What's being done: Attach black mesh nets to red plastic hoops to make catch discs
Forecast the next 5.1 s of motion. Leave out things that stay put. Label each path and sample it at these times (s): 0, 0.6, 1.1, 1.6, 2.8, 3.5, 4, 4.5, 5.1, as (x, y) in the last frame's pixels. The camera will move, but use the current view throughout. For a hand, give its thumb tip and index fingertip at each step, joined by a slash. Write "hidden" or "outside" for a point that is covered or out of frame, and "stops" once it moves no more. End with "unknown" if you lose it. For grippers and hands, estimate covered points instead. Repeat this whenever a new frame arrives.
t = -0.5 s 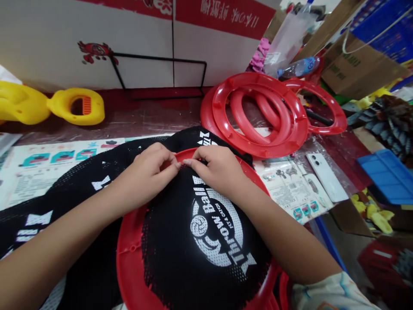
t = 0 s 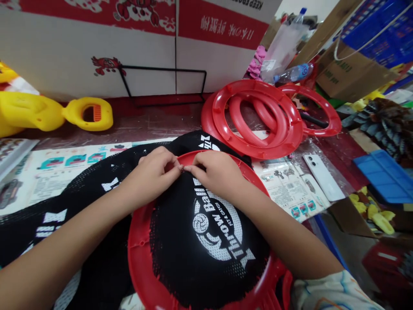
red plastic hoop: (205, 241) (197, 241) (195, 242) (194, 240) (193, 244) (189, 242) (190, 242) (186, 243) (186, 249)
black mesh net with white Throw Ball logo: (208, 232) (202, 239) (200, 239) (198, 237) (198, 238) (196, 237) (196, 237) (193, 236) (193, 245)
left hand: (182, 165)/(177, 172) (185, 173)/(179, 175) (180, 164)/(174, 171) (177, 166)/(173, 172) (184, 168)/(184, 160) (185, 175)/(192, 163) (185, 175)/(190, 164) (184, 175)/(190, 164) (178, 178)/(182, 159)
right hand: (188, 166)/(198, 171) (192, 170)/(193, 174) (194, 164)/(197, 168) (193, 164)/(197, 169) (201, 161)/(201, 167) (200, 157)/(202, 164) (208, 162)/(209, 167) (209, 158)/(209, 164) (209, 173)/(213, 175)

